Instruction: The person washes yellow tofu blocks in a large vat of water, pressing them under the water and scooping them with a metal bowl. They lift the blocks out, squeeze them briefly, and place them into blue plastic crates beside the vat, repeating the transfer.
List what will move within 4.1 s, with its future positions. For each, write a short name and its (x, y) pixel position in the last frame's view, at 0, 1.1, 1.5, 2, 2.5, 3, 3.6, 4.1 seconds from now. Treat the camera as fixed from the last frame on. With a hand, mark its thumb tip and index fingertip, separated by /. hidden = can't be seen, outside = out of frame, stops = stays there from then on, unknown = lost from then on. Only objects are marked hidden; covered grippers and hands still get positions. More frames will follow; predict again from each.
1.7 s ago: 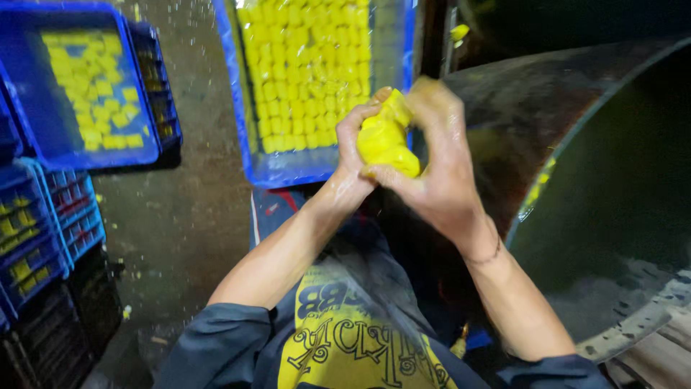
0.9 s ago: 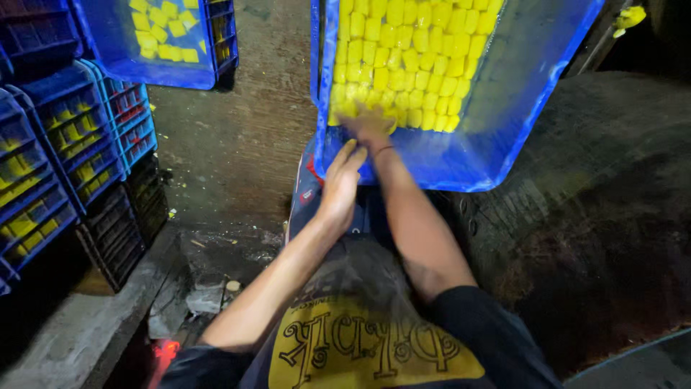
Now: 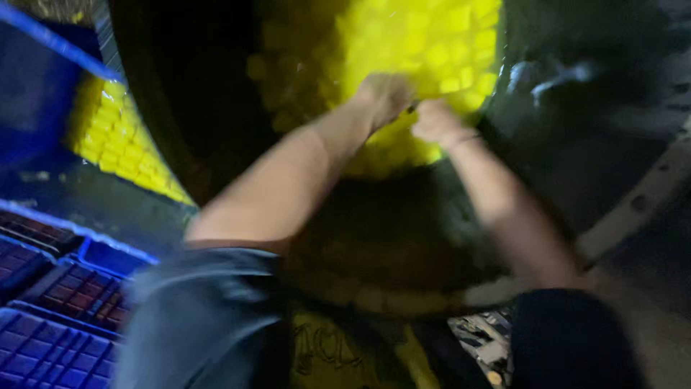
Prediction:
stack of yellow tofu blocks: hidden (357, 49) (383, 54) (295, 70) (99, 106) (248, 194) (249, 171) hidden
handful of yellow tofu blocks: hidden hidden hidden hidden (293, 147) (241, 197) (258, 154) hidden
left hand: (405, 99)/(405, 103) (363, 50)/(368, 26) (368, 26)/(382, 16) unknown
right hand: (407, 120)/(406, 110) (384, 31)/(386, 11) (385, 52)/(390, 40) (363, 71)/(363, 55) (297, 166)/(279, 124) (216, 233)/(203, 199) (237, 170)/(242, 134) (408, 117)/(413, 82)

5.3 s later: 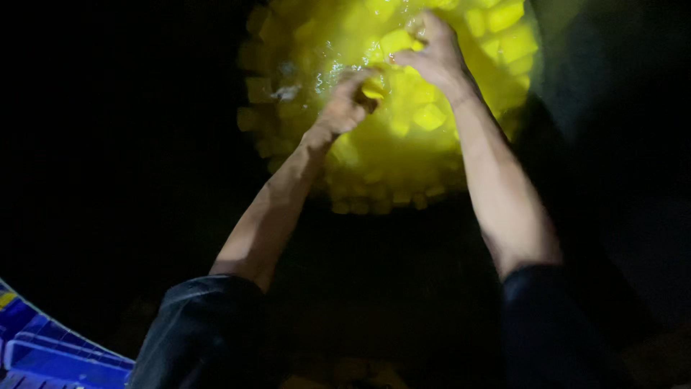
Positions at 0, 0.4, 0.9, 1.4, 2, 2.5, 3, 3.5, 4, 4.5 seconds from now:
stack of yellow tofu blocks: (373, 89) (390, 101) (275, 154) (58, 255) (205, 238) (231, 222) hidden hidden hidden hidden
handful of yellow tofu blocks: hidden hidden hidden (212, 304) (204, 237) (234, 215) hidden hidden hidden hidden
left hand: (378, 98)/(390, 74) (378, 68)/(394, 57) unknown
right hand: (386, 53)/(399, 17) (385, 100)/(395, 88) (410, 115)/(425, 79) (226, 329)/(200, 279) (185, 270)/(175, 243) (207, 221)/(208, 196) (365, 269)/(363, 240) (400, 170)/(400, 165) (427, 66)/(451, 62) (425, 83)/(424, 64)

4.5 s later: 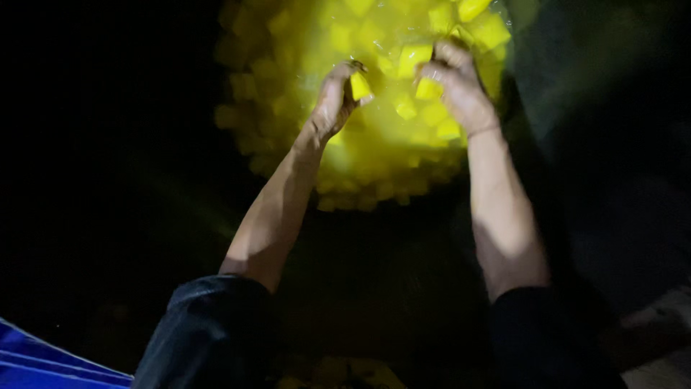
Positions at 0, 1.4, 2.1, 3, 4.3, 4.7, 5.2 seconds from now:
stack of yellow tofu blocks: (360, 85) hidden (208, 200) hidden hidden hidden hidden
handful of yellow tofu blocks: hidden (248, 250) (207, 197) hidden hidden hidden hidden
broken yellow tofu block: hidden hidden hidden hidden hidden (375, 119) (407, 74)
stack of yellow tofu blocks: hidden hidden hidden hidden (390, 103) (362, 94) (367, 21)
right hand: (412, 65)/(410, 46) (257, 268)/(236, 235) (190, 227)/(189, 198) (314, 286)/(326, 247) (391, 67)/(390, 52) (386, 130)/(383, 111) (405, 83)/(395, 39)

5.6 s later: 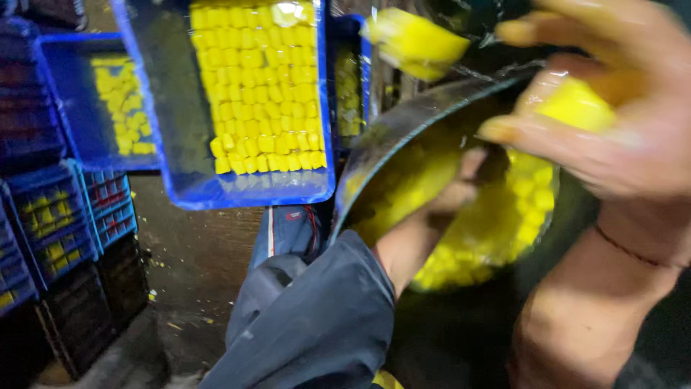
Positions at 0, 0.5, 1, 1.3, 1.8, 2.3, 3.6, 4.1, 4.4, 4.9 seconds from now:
stack of yellow tofu blocks: (476, 173) (444, 162) (447, 184) (458, 208) (439, 171) (404, 100) (264, 162) hidden hidden hidden
handful of yellow tofu blocks: hidden hidden hidden hidden hidden (449, 232) (280, 161) hidden hidden hidden
left hand: (504, 139)/(525, 145) (455, 144)/(464, 139) (454, 170)/(464, 168) (466, 182)/(476, 180) unknown
right hand: (524, 147)/(555, 70) (442, 211)/(464, 198) (473, 219)/(478, 205) (463, 209)/(474, 204) (434, 189)/(442, 176) (440, 246)/(448, 211) (251, 128)/(271, 115) (459, 308)/(478, 283) (405, 254)/(406, 247) (445, 201)/(456, 209)

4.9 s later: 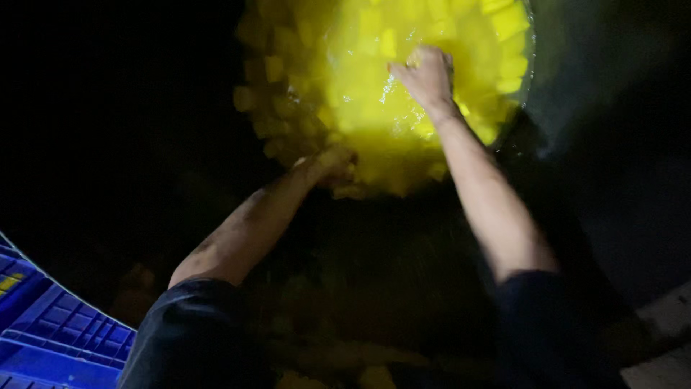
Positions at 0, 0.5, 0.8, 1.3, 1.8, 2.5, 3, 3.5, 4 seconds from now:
stack of yellow tofu blocks: hidden (371, 85) (390, 86) (289, 114) (78, 171) (222, 156) (232, 188) hidden hidden
handful of yellow tofu blocks: hidden hidden hidden hidden (269, 192) (203, 169) (237, 172) hidden hidden
left hand: (348, 164)/(352, 159) (367, 62)/(378, 50) (377, 57)/(388, 44) unknown
right hand: (384, 66)/(408, 58) (394, 88)/(395, 71) (383, 92)/(393, 68) (311, 80)/(314, 62) (266, 209)/(258, 154) (185, 191)/(192, 166) (209, 163)/(211, 132) (377, 210)/(391, 184) (383, 169)/(388, 170)

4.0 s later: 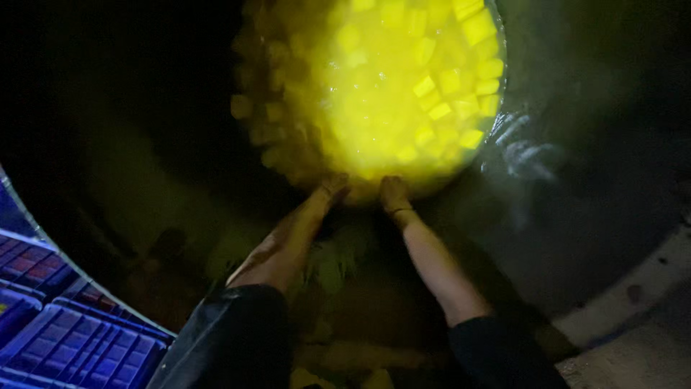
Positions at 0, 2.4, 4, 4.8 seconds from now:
left hand: (349, 189)/(348, 180) (33, 175)/(27, 145) unknown
right hand: (374, 176)/(379, 177) (216, 286)/(185, 250) (336, 225)/(341, 185) (380, 103)/(386, 90)

